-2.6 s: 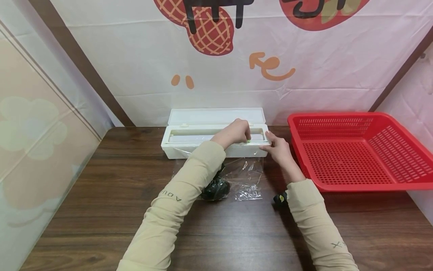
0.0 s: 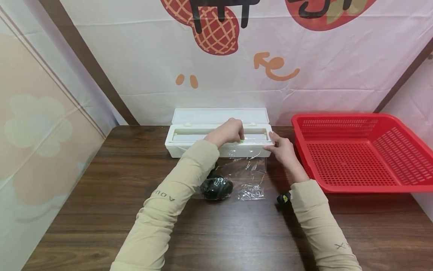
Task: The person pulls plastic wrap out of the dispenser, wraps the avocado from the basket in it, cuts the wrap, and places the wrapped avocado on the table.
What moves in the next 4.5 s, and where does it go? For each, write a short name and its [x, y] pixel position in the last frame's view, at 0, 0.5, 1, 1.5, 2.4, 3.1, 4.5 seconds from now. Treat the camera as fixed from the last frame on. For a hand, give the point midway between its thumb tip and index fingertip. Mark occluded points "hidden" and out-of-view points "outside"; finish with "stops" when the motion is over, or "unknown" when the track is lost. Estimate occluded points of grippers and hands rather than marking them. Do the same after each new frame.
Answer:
small green slide cutter: [242, 141] [239, 141] [237, 141] [236, 141] [231, 141] [229, 141] [223, 141]
left hand: [233, 141] [230, 141] [228, 141] [227, 142] [223, 142] [219, 142] [214, 142]

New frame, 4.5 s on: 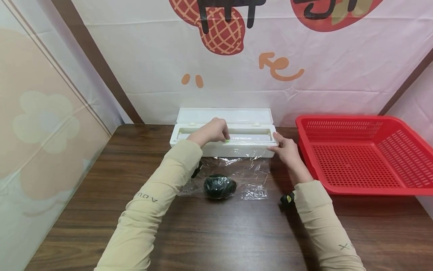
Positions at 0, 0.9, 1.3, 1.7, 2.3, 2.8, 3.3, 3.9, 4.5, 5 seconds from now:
small green slide cutter: [227, 140] [225, 140] [221, 140] [217, 140] [214, 140] [212, 139] [209, 140] [207, 140] [206, 140] [203, 139]
left hand: [218, 141] [216, 141] [212, 141] [209, 141] [206, 140] [203, 140] [201, 140] [198, 141] [197, 140] [195, 140]

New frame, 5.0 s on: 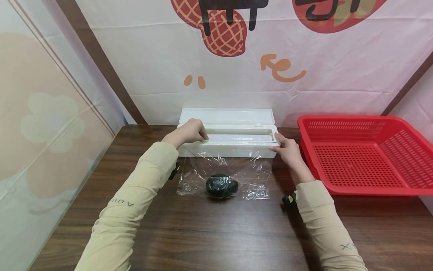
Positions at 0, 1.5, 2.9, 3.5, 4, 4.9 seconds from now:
small green slide cutter: [206, 140] [200, 140] [196, 140] [193, 140] [191, 140] [186, 141]
left hand: [197, 141] [191, 141] [187, 141] [184, 141] [182, 141] [177, 141]

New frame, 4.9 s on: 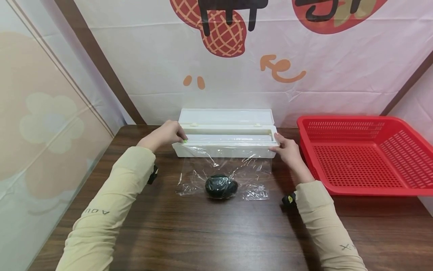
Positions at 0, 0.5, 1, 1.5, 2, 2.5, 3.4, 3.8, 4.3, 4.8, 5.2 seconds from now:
small green slide cutter: [185, 141] [184, 141] [183, 141] [182, 141] [178, 140] stops
left hand: [176, 141] [175, 141] [174, 141] [172, 140] [169, 139] [170, 135] [180, 143] [180, 143] [180, 142] [179, 145] [177, 148]

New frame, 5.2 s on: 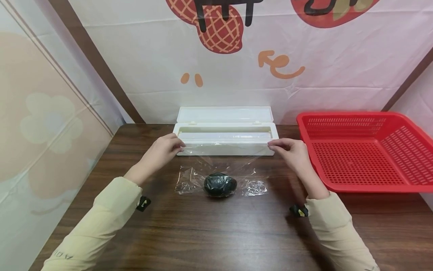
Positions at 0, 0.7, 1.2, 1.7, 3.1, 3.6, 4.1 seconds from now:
clear plastic wrap sheet: [223, 169] [224, 176] [224, 179] [224, 184] stops
left hand: [175, 148] [171, 157] [168, 166] [165, 175] [170, 188] [173, 188] [179, 180]
right hand: [261, 145] [265, 154] [268, 165] [267, 177] [263, 193] [260, 193] [260, 184]

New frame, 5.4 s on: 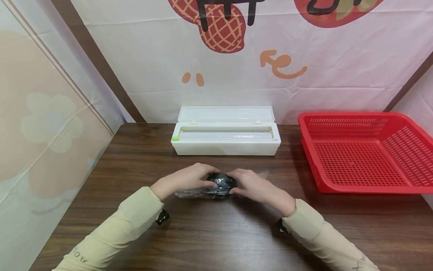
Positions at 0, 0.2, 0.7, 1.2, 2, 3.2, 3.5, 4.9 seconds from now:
dark green avocado: [221, 185] [222, 186] [224, 190] [226, 193] [228, 194] [238, 199] stops
clear plastic wrap sheet: [221, 187] [221, 187] [220, 193] [222, 196] [225, 201] [238, 205] stops
left hand: [210, 180] [211, 181] [213, 186] [215, 187] [216, 195] [226, 192] [227, 185] [230, 181]
right hand: [219, 183] [219, 182] [222, 183] [224, 184] [232, 190] [235, 190] [236, 190] [239, 184]

